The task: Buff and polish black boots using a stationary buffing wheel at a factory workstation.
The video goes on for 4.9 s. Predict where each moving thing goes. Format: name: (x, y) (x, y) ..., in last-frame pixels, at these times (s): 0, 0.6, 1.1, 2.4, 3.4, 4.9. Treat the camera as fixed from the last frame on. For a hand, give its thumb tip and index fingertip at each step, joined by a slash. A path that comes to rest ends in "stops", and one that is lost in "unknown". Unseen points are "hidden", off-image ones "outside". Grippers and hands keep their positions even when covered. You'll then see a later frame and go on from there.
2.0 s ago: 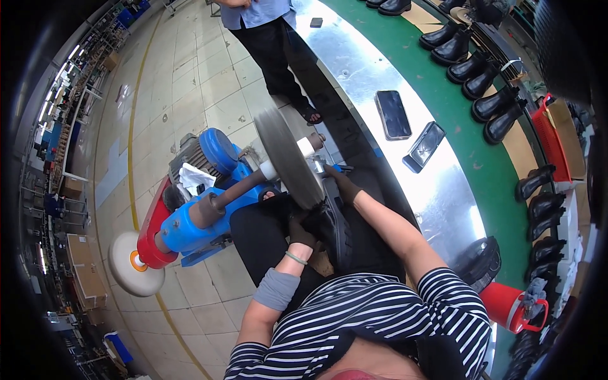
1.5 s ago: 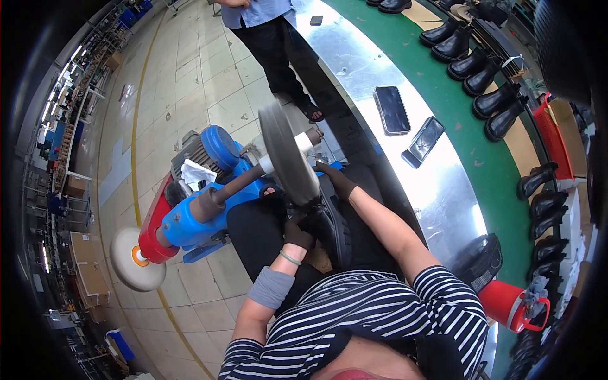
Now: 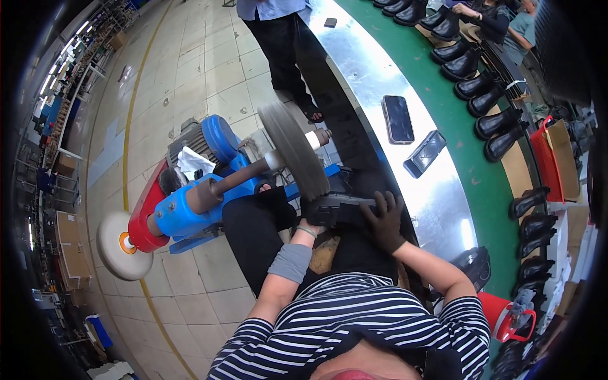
black ankle boot: (340, 210) (330, 201) (353, 212) (539, 190) stops
black wrapped polish bar: (425, 154) (425, 154) (425, 154) (417, 154) (342, 188) (329, 193)
left hand: (315, 197)/(323, 188) (316, 195)/(308, 178) (307, 204)/(324, 199) (353, 213)/(357, 212) (356, 222)/(358, 207) (339, 216)/(341, 207)
right hand: (365, 224)/(363, 202) (344, 211)/(338, 195) (360, 226)/(374, 200) (407, 149)/(444, 146) (333, 203)/(350, 179) (322, 209)/(336, 182)

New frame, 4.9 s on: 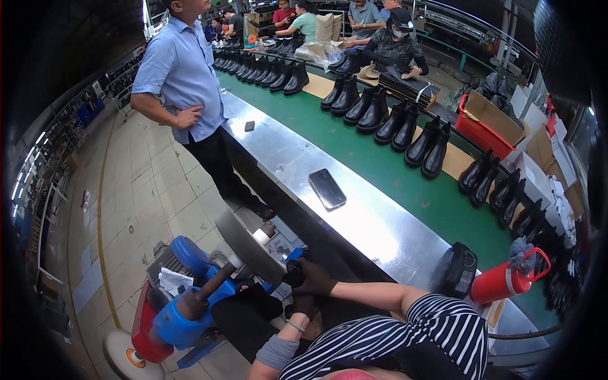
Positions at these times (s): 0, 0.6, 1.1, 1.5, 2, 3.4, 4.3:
black ankle boot: (436, 153) (436, 153) (436, 153) (434, 145) (443, 144) (293, 291) (305, 285)
black wrapped polish bar: (295, 274) (340, 221) (358, 209) stops
left hand: (315, 289)/(314, 281) (326, 281)/(310, 262) (335, 300)/(324, 274) (339, 298)/(332, 274) (328, 278)/(326, 267) (281, 275)/(291, 269) (283, 279)/(293, 273)
right hand: (294, 289)/(297, 262) (330, 230)/(344, 215) (384, 182)/(380, 181) (433, 163)/(430, 169) (456, 178)/(454, 174) (276, 243)/(267, 254) (288, 271)/(275, 260)

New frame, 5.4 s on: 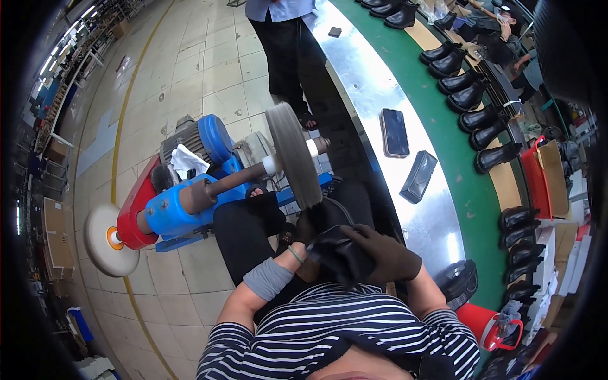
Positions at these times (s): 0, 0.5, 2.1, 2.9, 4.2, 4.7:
black ankle boot: (335, 242) (313, 237) (314, 228) (334, 234) (341, 212) (322, 211)
left hand: (314, 207)/(327, 203) (306, 201)/(316, 199) (293, 208)/(302, 204) (317, 244)/(315, 229) (306, 195)/(321, 191) (284, 187)/(297, 181)
right hand: (357, 273)/(347, 225) (339, 260)/(317, 219) (323, 167)/(314, 179) (333, 164)/(316, 172) (357, 232)/(363, 204) (338, 216)/(339, 195)

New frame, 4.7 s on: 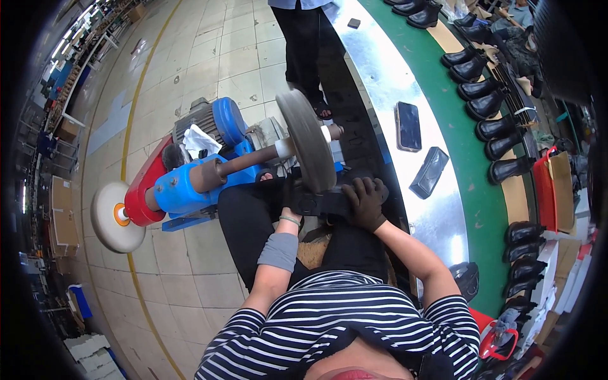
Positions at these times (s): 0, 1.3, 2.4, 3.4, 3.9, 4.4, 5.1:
black ankle boot: (328, 202) (314, 212) (520, 208) stops
black ankle boot: (510, 169) (510, 169) (510, 169) (438, 169) (318, 210) (325, 212) (319, 217)
left hand: (291, 177)/(305, 171) (263, 189)/(283, 179) (346, 218)/(344, 221) (342, 194)/(350, 199) (306, 195)/(311, 189) (305, 191)/(311, 188) (302, 188)/(319, 189)
right hand: (344, 208)/(346, 187) (337, 229)/(339, 205) (505, 194)/(492, 192) (485, 171)/(475, 159) (337, 157)/(318, 163) (334, 182)/(330, 160) (330, 148)/(309, 152)

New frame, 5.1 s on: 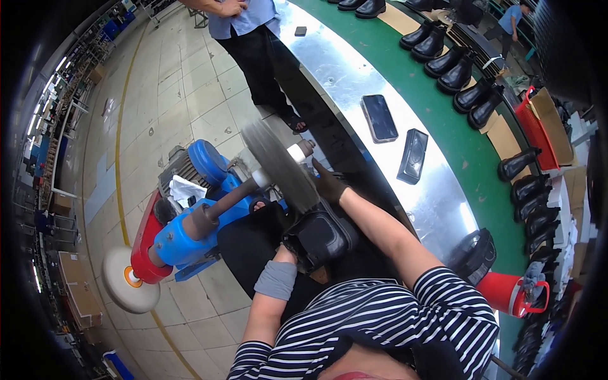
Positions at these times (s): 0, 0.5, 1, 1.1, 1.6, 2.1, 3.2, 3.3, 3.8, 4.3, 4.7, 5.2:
black ankle boot: (321, 233) (336, 235) (347, 221) (346, 213) (338, 201) (335, 232) (347, 241) (336, 246) (324, 222) (315, 230) (324, 237) (320, 226)
left hand: (298, 210)/(314, 206) (313, 198)/(321, 198) (291, 190)/(307, 179) (289, 184)/(303, 172) (278, 182)/(291, 170) (308, 202)/(315, 192) (307, 237)/(323, 226) (303, 253)/(325, 239) (325, 216)/(329, 204) (305, 209)/(310, 208) (315, 237)/(316, 230) (296, 218)/(303, 211)
right hand: (315, 164)/(296, 172) (352, 258)/(345, 215) (363, 231)/(348, 223) (361, 223)/(345, 215) (349, 206)/(331, 204) (352, 254)/(338, 211) (396, 225)/(379, 204) (367, 225)/(361, 212) (329, 198)/(322, 196) (304, 201)/(303, 193) (333, 189)/(329, 179) (313, 173)/(304, 175)

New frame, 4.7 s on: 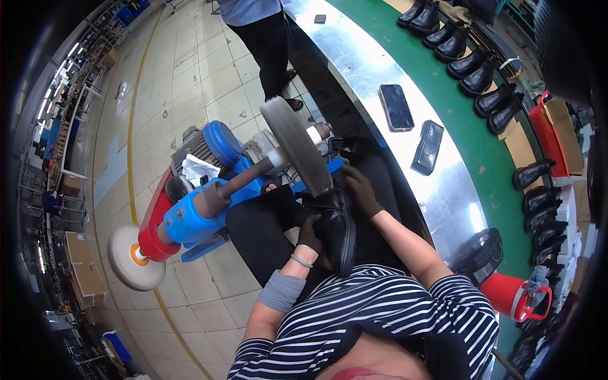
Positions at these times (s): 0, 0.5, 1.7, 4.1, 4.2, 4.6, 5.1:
black ankle boot: (334, 226) (331, 215) (362, 211) (550, 167) stops
black wrapped polish bar: (427, 147) (427, 147) (427, 147) (427, 147) (427, 147) (444, 127) (390, 160)
left hand: (325, 226)/(327, 219) (307, 205)/(315, 199) (329, 188)/(337, 178) (350, 203)/(358, 197) (351, 204)/(357, 200) (339, 199)/(344, 196) (354, 201)/(354, 184)
right hand: (346, 178)/(342, 169) (327, 162)/(317, 163) (333, 219)/(319, 201) (489, 149)/(485, 145) (447, 145)/(458, 139) (431, 129)/(459, 124) (378, 181)/(396, 161)

